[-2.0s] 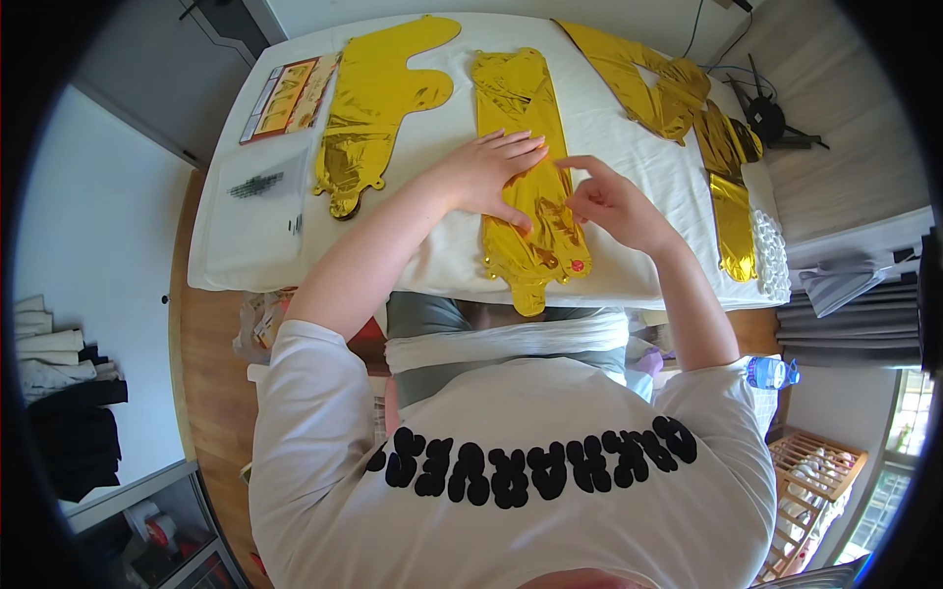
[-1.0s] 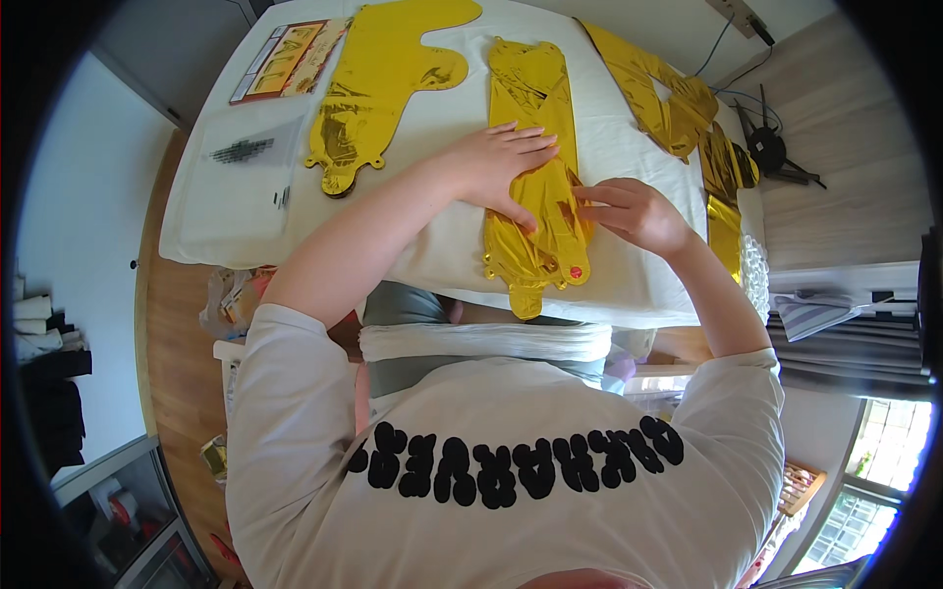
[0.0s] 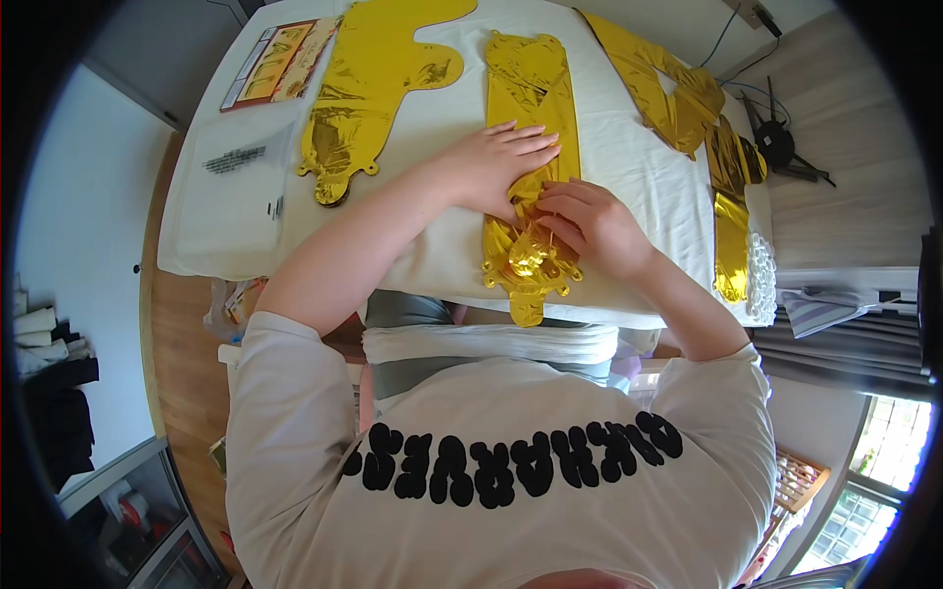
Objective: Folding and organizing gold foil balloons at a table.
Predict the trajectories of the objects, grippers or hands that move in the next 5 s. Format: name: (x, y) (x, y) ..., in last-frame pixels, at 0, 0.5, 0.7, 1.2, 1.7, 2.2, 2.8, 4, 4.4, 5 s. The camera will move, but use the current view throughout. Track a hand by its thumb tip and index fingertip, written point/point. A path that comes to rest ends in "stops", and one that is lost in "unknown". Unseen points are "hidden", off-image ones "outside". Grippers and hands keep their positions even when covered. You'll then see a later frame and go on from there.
left hand: (514, 220)/(555, 147) (540, 210)/(559, 143) (532, 213)/(558, 149) (536, 217)/(552, 152) unknown
right hand: (554, 222)/(548, 209) (553, 227)/(552, 211) (552, 225)/(555, 205) (556, 238)/(563, 189) (552, 248)/(563, 170) (548, 258)/(562, 175) (548, 258)/(568, 171) (593, 220)/(577, 194) (583, 219)/(581, 191) (578, 245)/(580, 203)

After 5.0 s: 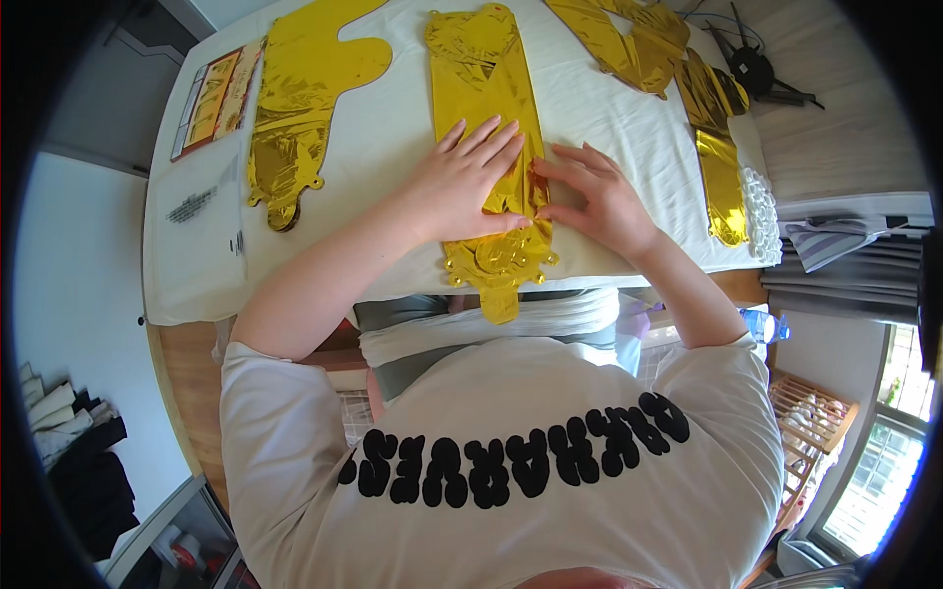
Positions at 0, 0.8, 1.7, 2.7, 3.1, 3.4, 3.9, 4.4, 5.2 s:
long gold foil letter balloon: (489, 155) (527, 208) (533, 215) stops
right hand: (549, 212)/(542, 167) (584, 273)/(575, 254) (582, 274)/(569, 254) (583, 275)/(566, 257) (586, 277)/(568, 264) (588, 283)/(572, 269) (577, 282)/(567, 266) (577, 277)/(569, 264) (571, 284)/(561, 265)

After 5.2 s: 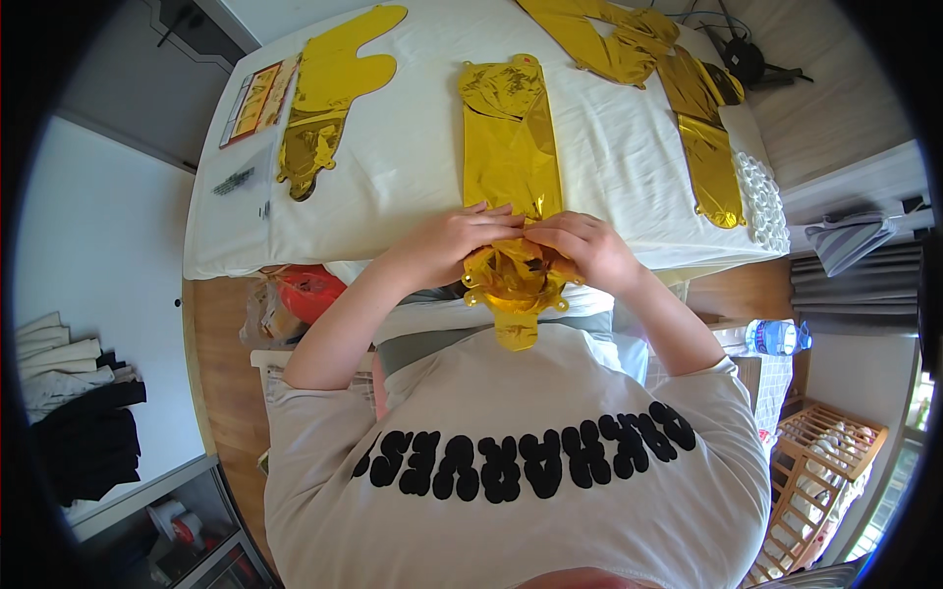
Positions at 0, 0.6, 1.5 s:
long gold foil letter balloon: (513, 197) (512, 157) (512, 149)
left hand: (489, 257)/(523, 232) (483, 215)/(472, 184) (475, 216)/(451, 180)
right hand: (550, 260)/(532, 234) (540, 219)/(545, 200) (536, 202)/(543, 174)

